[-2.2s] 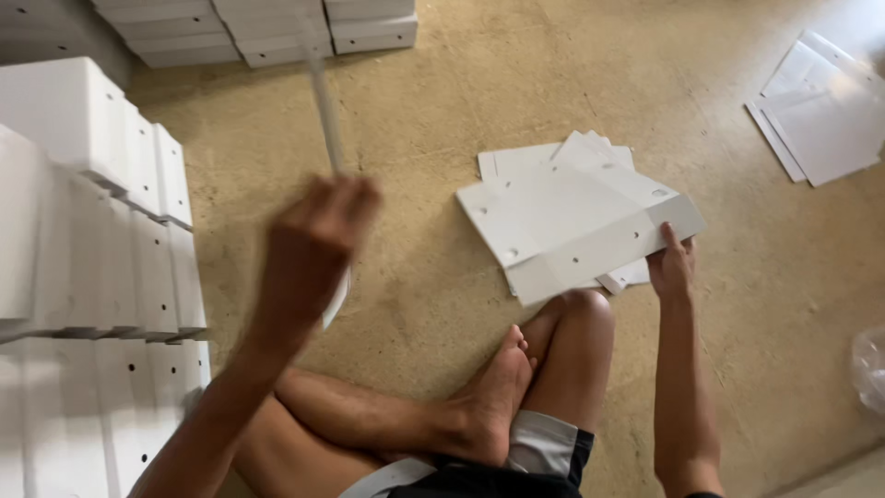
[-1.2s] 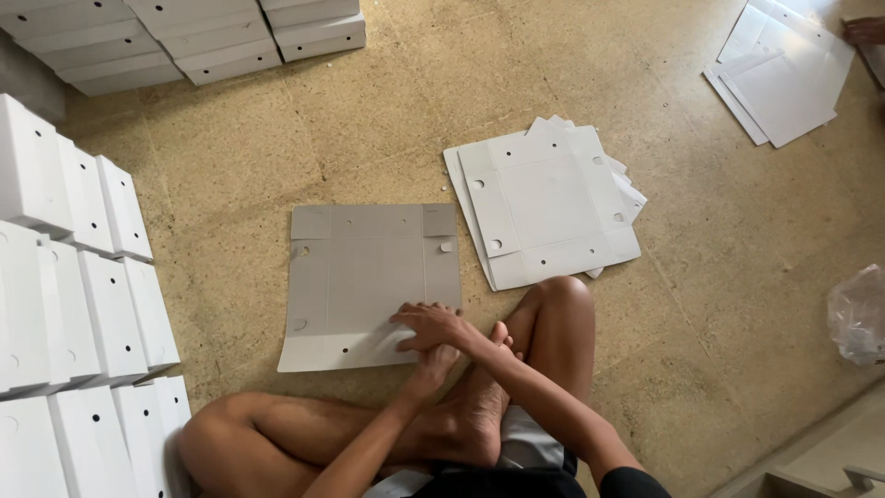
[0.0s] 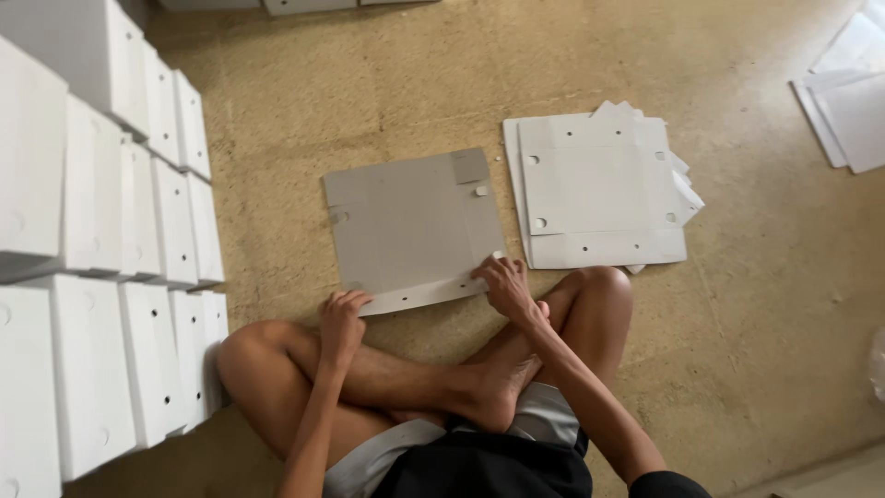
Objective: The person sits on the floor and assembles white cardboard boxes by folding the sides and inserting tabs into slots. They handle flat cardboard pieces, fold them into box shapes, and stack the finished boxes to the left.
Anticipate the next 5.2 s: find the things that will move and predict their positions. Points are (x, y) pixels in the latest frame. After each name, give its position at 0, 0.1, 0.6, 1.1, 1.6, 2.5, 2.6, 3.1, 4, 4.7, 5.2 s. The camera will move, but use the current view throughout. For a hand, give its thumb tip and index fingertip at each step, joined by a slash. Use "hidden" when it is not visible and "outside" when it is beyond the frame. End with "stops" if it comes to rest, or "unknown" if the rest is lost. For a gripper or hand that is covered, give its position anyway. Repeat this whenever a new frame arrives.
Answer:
white cardboard box blank with grey inside: (415, 230) (412, 231) (414, 230) (410, 237) stops
left hand: (352, 314)/(371, 302) (351, 317)/(370, 306) (352, 303)/(365, 305) (390, 311)/(372, 307) (398, 316)/(369, 274) (391, 299)/(356, 264) (378, 283)/(350, 263) (373, 276)/(350, 266) (361, 319)/(334, 278) (371, 300)/(337, 226) (368, 296)/(339, 225)
right hand: (492, 294)/(476, 277) (500, 291)/(489, 277) (495, 269)/(477, 257) (485, 274)/(459, 241) (471, 244)/(463, 241) (470, 253)/(469, 237) (471, 250)/(472, 232) (472, 242)/(476, 235) (485, 290)/(503, 250) (492, 270)/(479, 208) (490, 269)/(473, 205)

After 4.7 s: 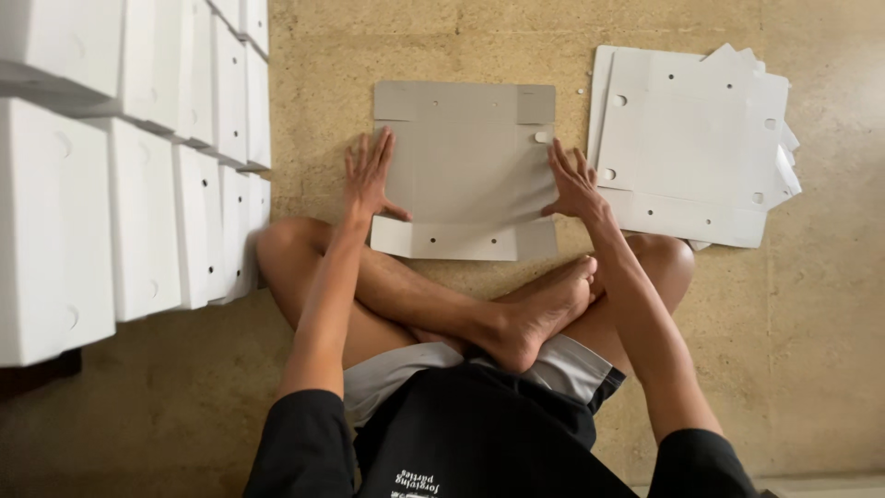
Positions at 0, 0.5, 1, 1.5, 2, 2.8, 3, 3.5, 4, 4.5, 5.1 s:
white cardboard box blank with grey inside: (465, 169) (462, 168) (462, 167) (468, 159) (464, 144) (456, 137) stops
left hand: (412, 222)/(391, 136) (410, 218)/(393, 135) (470, 269)/(476, 225) (525, 227)/(523, 212) (510, 207)/(514, 185) (512, 193)/(498, 180) (507, 191)/(496, 194) (506, 193)/(496, 196) (496, 202)/(497, 196) (489, 205)/(497, 198) (489, 209)/(499, 203)
right hand: (544, 216)/(546, 146) (541, 216)/(540, 141) (540, 202)/(562, 176) (556, 191)/(557, 193) (531, 205)/(535, 209) (504, 207)/(520, 196) (501, 203)/(519, 195) (498, 205)/(517, 198) (496, 203)/(510, 202) (505, 210)/(510, 205) (502, 211)/(507, 204)

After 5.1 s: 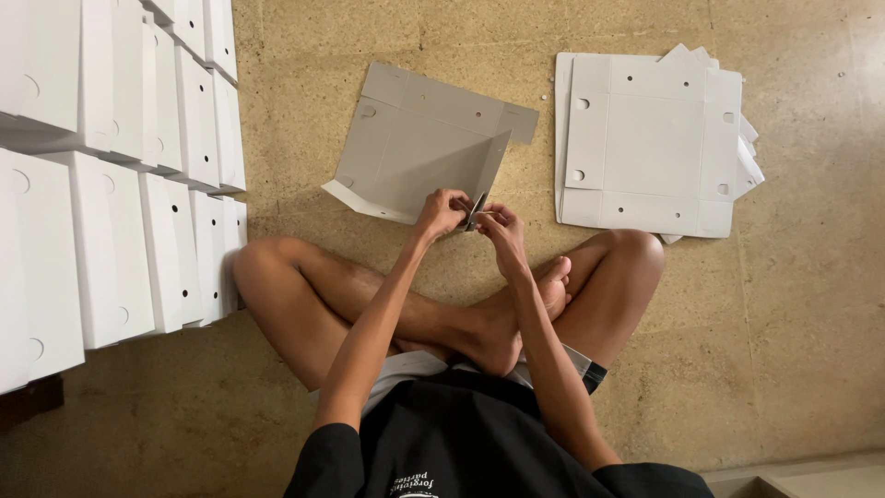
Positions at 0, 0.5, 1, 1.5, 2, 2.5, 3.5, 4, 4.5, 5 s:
white cardboard box blank with grey inside: (426, 147) (421, 150) (425, 150) (437, 171) (429, 177) (423, 182) (410, 201) (415, 199) stops
left hand: (464, 215)/(474, 208) (472, 216)/(469, 202) (480, 232)/(478, 219) (466, 265)/(460, 254) (535, 175)/(544, 173) (516, 179)/(526, 163) (486, 205)/(489, 193) (491, 204)/(495, 193) (498, 213)/(503, 199) (500, 198)/(501, 198)
right hand: (475, 217)/(480, 209) (468, 212)/(476, 206) (479, 212)/(480, 215) (508, 203)/(520, 202) (505, 217)/(522, 199) (508, 215)/(510, 193) (498, 200)/(505, 196) (498, 194)/(507, 195) (500, 197)/(508, 199) (507, 197)/(505, 197)

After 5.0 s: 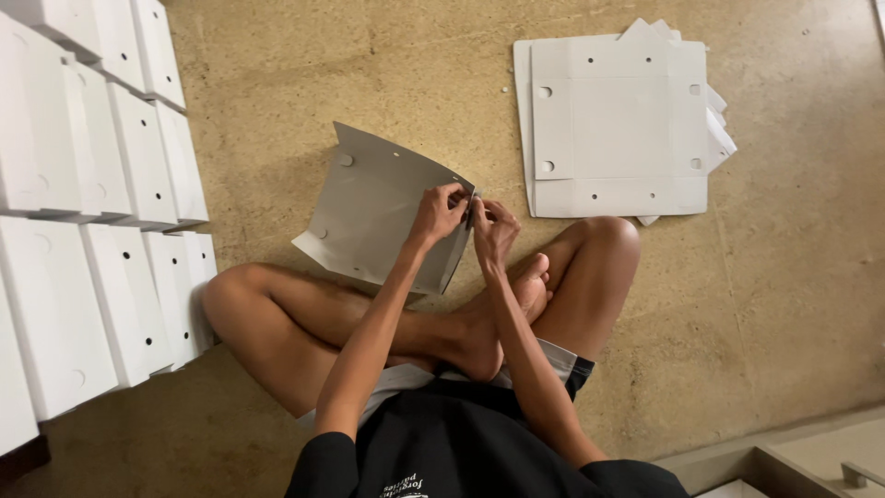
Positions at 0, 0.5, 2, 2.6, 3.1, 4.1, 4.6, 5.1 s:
white cardboard box blank with grey inside: (387, 210) (387, 207) (401, 203) (408, 204) (412, 207) (394, 204) (389, 200) (379, 196)
left hand: (470, 201)/(471, 200) (469, 207)/(472, 208) (327, 196)/(342, 174) (359, 157)/(371, 162) (368, 163)/(377, 161) (422, 155)/(443, 103) (441, 228)/(436, 218) (422, 227)/(421, 200)
right hand: (476, 199)/(474, 200) (475, 201)/(480, 196) (449, 186)/(465, 146) (458, 165)/(442, 160) (462, 167)/(446, 162) (461, 231)/(460, 203) (442, 239)/(463, 214) (451, 226)/(455, 219)

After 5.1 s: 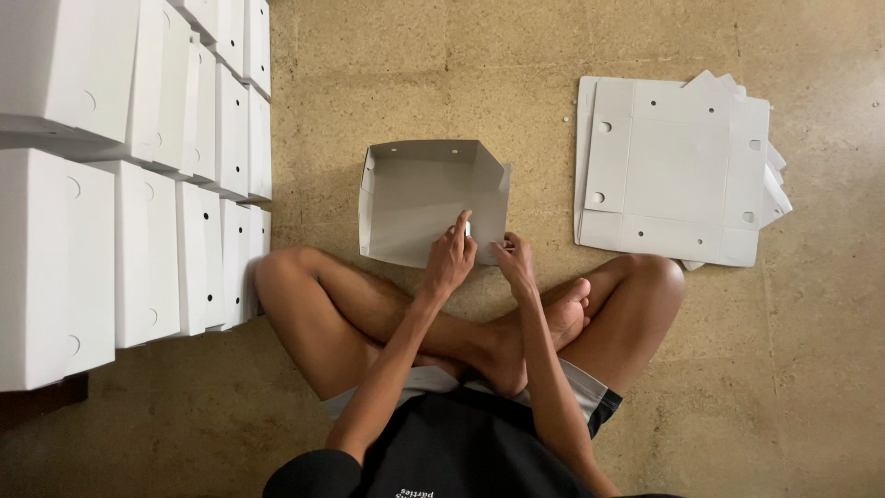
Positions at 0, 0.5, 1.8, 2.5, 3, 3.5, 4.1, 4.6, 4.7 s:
left hand: (468, 238)/(471, 213) (479, 236)/(470, 243) (473, 250)/(469, 237) stops
right hand: (492, 243)/(496, 236) (479, 245)/(490, 233) (467, 243)/(482, 239) (468, 244)/(480, 241) (473, 246)/(486, 243) (470, 243)/(487, 242) (470, 245)/(486, 244) stops

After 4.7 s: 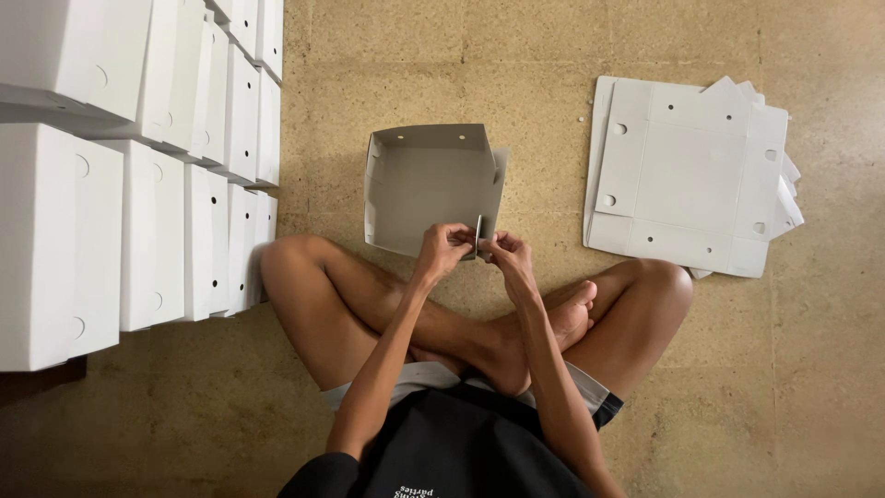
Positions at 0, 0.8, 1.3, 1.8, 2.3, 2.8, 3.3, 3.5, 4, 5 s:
left hand: (475, 246)/(477, 234) (477, 251)/(479, 241) (484, 257)/(479, 244) (492, 168)/(496, 143) (482, 175)/(481, 155) (486, 177)/(485, 159) (483, 180)/(483, 162) (488, 180)/(488, 159) (493, 182)/(495, 160) (491, 170)/(495, 156)
right hand: (477, 242)/(488, 243) (480, 238)/(482, 241) (477, 231)/(487, 229) (499, 173)/(517, 158) (497, 165)/(508, 158) (487, 162)/(499, 159) (487, 162)/(498, 158) (490, 162)/(501, 159) (491, 162)/(502, 159) (503, 167)/(507, 163)

